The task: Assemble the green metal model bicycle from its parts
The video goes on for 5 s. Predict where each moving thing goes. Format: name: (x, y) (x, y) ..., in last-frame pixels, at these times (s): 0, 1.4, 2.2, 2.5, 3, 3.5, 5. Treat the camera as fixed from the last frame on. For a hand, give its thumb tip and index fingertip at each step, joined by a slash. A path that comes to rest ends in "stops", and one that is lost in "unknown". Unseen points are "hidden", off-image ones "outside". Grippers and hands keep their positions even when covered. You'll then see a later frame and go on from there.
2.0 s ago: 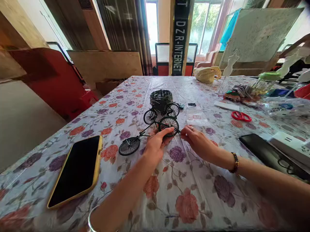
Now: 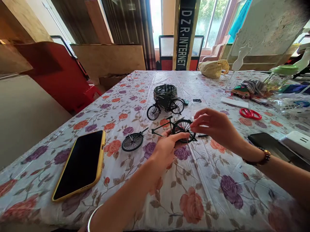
green model bicycle frame with rear wheel: (174, 128) (178, 128) (179, 129) (180, 129) (181, 131) (183, 132) (178, 133)
left hand: (189, 134)/(184, 131) (195, 132)/(192, 127) (195, 132)/(190, 129) (193, 133)/(189, 130) (191, 135)/(190, 130) (191, 135)/(192, 128) (195, 143)/(189, 136)
right hand: (193, 130)/(195, 120) (195, 133)/(201, 126) (198, 133)/(203, 128) (197, 133)/(202, 128) (202, 133)/(202, 132) (198, 133)/(201, 129) (195, 138)/(193, 138)

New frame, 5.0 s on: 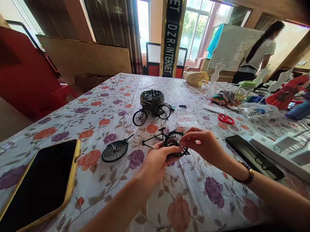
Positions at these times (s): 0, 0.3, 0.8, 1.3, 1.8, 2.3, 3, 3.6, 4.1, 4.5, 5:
green model bicycle frame with rear wheel: (166, 140) (166, 140) (166, 142) (165, 142) (161, 138) (158, 137) (170, 145) (172, 148) stops
left hand: (182, 148)/(176, 142) (182, 150)/(175, 141) (180, 151)/(173, 144) (179, 151)/(172, 143) (176, 145)/(171, 141) (174, 143)/(169, 140) (186, 152)/(182, 145) (188, 155)/(183, 148) (187, 155)/(180, 147) stops
right hand: (182, 144)/(180, 144) (181, 143)/(181, 145) (179, 144)/(179, 145) (180, 144)/(179, 138) (188, 132)/(186, 132) (192, 149)/(191, 152) (191, 144)/(190, 146) (187, 147)/(186, 152) (186, 148)/(186, 153) stops

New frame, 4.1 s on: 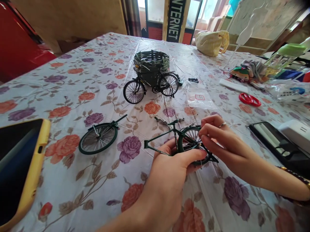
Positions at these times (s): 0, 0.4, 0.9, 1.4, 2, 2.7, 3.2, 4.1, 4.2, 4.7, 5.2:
green model bicycle frame with rear wheel: (180, 139) (180, 138) (179, 138) (180, 138) (180, 138) (180, 138) (180, 139) (181, 139) (181, 138) (171, 132) (154, 114)
left hand: (205, 151)/(192, 136) (205, 151)/(191, 136) (205, 151)/(192, 136) (205, 149)/(192, 133) (205, 150)/(192, 137) (205, 150)/(192, 135) (204, 150)/(192, 135) (205, 150)/(189, 135) (205, 149)/(191, 135) (197, 141)/(188, 131) (178, 122)/(172, 118)
right hand: (204, 140)/(202, 147) (202, 140)/(202, 148) (202, 140)/(202, 147) (200, 137)/(201, 143) (202, 142)/(202, 144) (203, 143)/(205, 147) (201, 141)/(207, 148) (203, 142)/(201, 142) (202, 139)/(199, 141) (216, 128)/(212, 127) (204, 129)/(200, 124)

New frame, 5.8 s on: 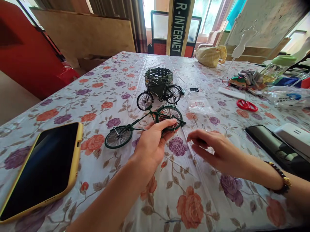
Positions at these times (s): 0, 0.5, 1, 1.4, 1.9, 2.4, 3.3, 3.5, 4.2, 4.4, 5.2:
green model bicycle frame with rear wheel: (157, 117) (155, 117) (155, 118) (155, 118) (167, 124) (183, 137) stops
small black-handled screwdriver: (201, 142) (185, 155) (200, 144) (191, 149) hidden hidden (219, 137) (219, 138) (218, 140) (217, 139) (215, 124)
left hand: (176, 121)/(172, 118) (174, 122)/(168, 119) (175, 122)/(169, 118) (175, 122)/(168, 119) (187, 129)/(182, 126) (203, 146)/(194, 137) (201, 146)/(194, 139) (200, 145)/(192, 137) (201, 147)/(189, 137) (201, 146)/(191, 136) (200, 145)/(194, 137)
right hand: (196, 146)/(190, 143) (183, 151)/(178, 154) (188, 145)/(184, 147) (187, 148)/(182, 150) (198, 136)/(198, 137) (204, 140)/(203, 140) (204, 141)/(202, 143) (206, 140)/(202, 142) (207, 143)/(203, 143) (206, 142)/(202, 141) (214, 133)/(202, 125)

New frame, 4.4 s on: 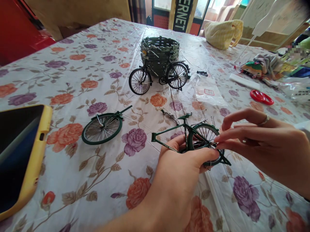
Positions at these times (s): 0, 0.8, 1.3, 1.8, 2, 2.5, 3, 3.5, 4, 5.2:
small black-handled screwdriver: (244, 141) (243, 119) (250, 130) (282, 125) (254, 125) (257, 129) (252, 131) (254, 148) (247, 141) (247, 147)
left hand: (218, 149)/(200, 132) (219, 148)/(205, 135) (216, 149)/(203, 134) (218, 148)/(204, 135) (217, 148)/(207, 136) (220, 148)/(209, 138) (219, 147)/(207, 137) (220, 150)/(206, 136) (219, 149)/(205, 134) (220, 150)/(202, 134)
right hand: (224, 143)/(220, 141) (238, 132)/(221, 119) (260, 157)/(237, 106) (253, 133)/(241, 130) (251, 133)/(257, 119) (263, 127)/(264, 126) (258, 131)/(256, 128) (252, 150)/(240, 148) (233, 150)/(243, 143) (251, 155)/(256, 150)

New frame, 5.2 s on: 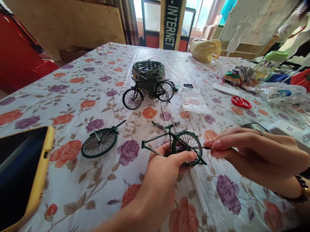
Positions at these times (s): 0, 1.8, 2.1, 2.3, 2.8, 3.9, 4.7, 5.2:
green model bicycle frame with rear wheel: (174, 140) (170, 136) (166, 129) (164, 129) (174, 139) (177, 146) (175, 140) (175, 145)
small black-handled screwdriver: (210, 148) hidden (209, 143) (204, 142) (212, 147) (203, 140) (209, 139) (205, 138)
left hand: (198, 153)/(186, 141) (193, 147)/(186, 139) (185, 138)/(183, 136) (184, 134)/(180, 134) (184, 141)/(181, 130) (184, 143)/(183, 133) (181, 139)/(179, 128) (181, 143)/(181, 132)

